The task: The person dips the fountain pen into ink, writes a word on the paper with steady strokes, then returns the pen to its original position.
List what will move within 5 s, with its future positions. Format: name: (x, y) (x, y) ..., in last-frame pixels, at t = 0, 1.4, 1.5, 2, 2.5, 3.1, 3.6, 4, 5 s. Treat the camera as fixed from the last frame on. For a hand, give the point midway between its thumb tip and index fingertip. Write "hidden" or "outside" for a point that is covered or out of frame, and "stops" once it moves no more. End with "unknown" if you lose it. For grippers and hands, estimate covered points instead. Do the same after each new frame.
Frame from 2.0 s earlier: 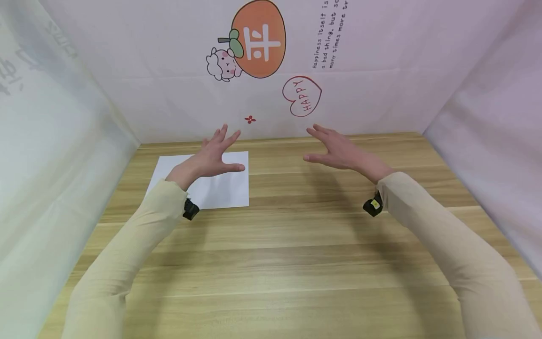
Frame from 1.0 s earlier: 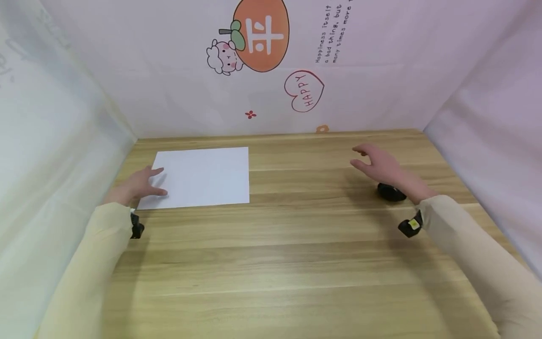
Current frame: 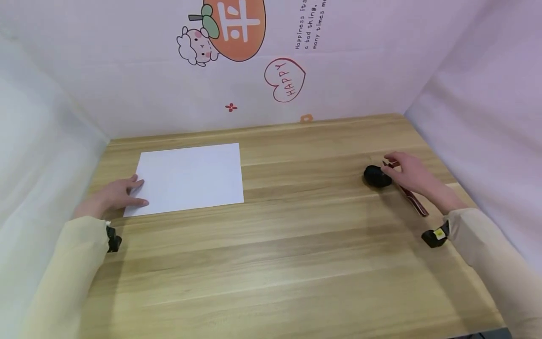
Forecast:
white sheet of paper: (187, 179) (244, 186) (244, 186) (245, 185) (245, 185) (257, 186) (270, 191) stops
dark red fountain pen: (410, 194) (410, 184) (410, 183) (409, 178) (426, 162) (413, 160) (407, 157) (405, 156) (403, 158)
left hand: (151, 192) (206, 196) unknown
right hand: (388, 162) (411, 185) (414, 183) (408, 177) (418, 162) (405, 161) (400, 160) (394, 162) (388, 165)

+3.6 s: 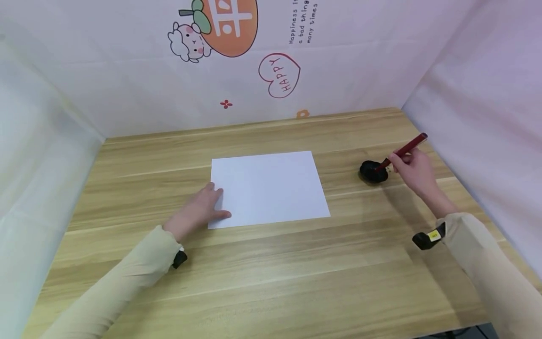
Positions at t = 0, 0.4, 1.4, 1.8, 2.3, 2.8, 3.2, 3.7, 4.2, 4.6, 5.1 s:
dark red fountain pen: (402, 153) (400, 151) (399, 153) (399, 152) (345, 137) (267, 141) (243, 146) (242, 147) (247, 147) (251, 147) (257, 147)
right hand: (397, 156) (390, 157) (384, 161) (383, 161) (330, 144) (259, 150) (237, 154) (236, 155) (240, 155) (245, 154) (249, 154)

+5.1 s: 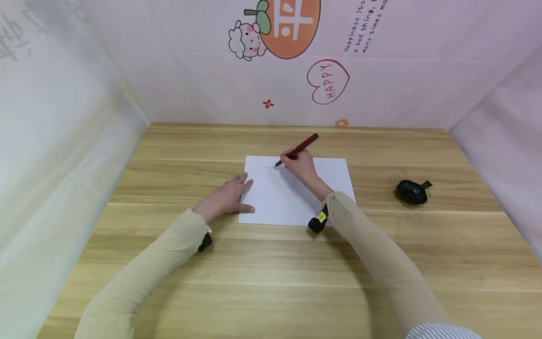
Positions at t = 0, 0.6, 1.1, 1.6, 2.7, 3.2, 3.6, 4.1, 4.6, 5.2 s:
dark red fountain pen: (297, 150) (304, 150) (309, 151) (315, 151) (322, 152) (325, 153) (329, 152) (333, 153) (338, 153) (345, 154)
right hand: (287, 156) (293, 156) (299, 156) (304, 156) (311, 158) (313, 158) (317, 158) (322, 158) (326, 159) (333, 159)

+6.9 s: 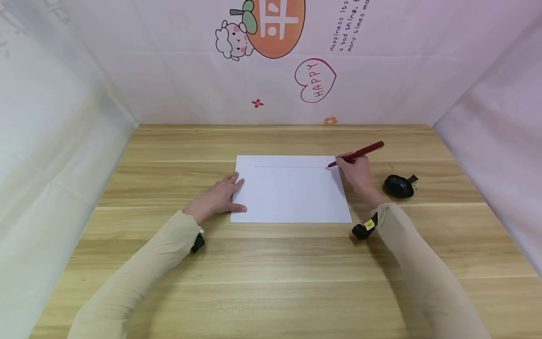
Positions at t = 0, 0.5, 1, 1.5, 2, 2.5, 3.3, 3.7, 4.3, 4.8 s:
dark red fountain pen: (356, 154) (360, 155) (364, 155) (361, 154) (320, 140) (307, 141) (310, 146) (310, 148) (311, 150) (312, 153)
right hand: (343, 158) (347, 158) (350, 158) (346, 155) (308, 146) (298, 147) (299, 150) (300, 152) (300, 155) (301, 157)

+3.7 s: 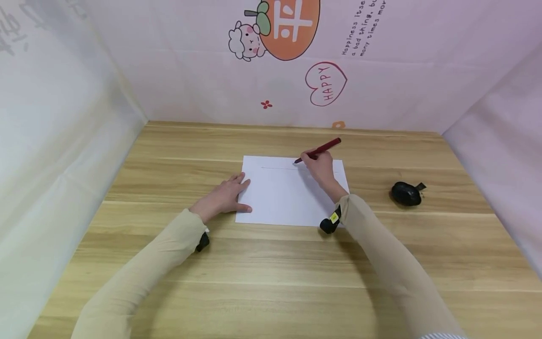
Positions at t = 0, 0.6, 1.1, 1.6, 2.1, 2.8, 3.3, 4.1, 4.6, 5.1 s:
dark red fountain pen: (318, 151) (319, 153) (320, 156) (320, 157) (320, 160) (319, 164) (319, 166) (317, 170) (316, 173) (316, 175)
right hand: (308, 155) (308, 157) (308, 160) (308, 161) (308, 163) (307, 167) (306, 169) (304, 173) (303, 175) (302, 178)

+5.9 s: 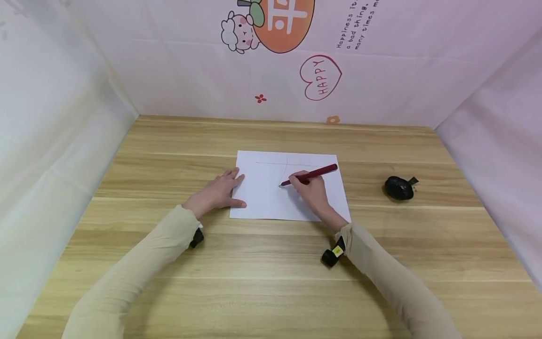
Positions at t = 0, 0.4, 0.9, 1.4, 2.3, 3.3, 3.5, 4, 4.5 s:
dark red fountain pen: (309, 175) (308, 178) (307, 180) (306, 184) (304, 187) (300, 192) (300, 192) (297, 196) (297, 198)
right hand: (295, 177) (294, 180) (293, 183) (291, 186) (288, 191) (285, 197) (285, 197) (283, 202) (282, 203)

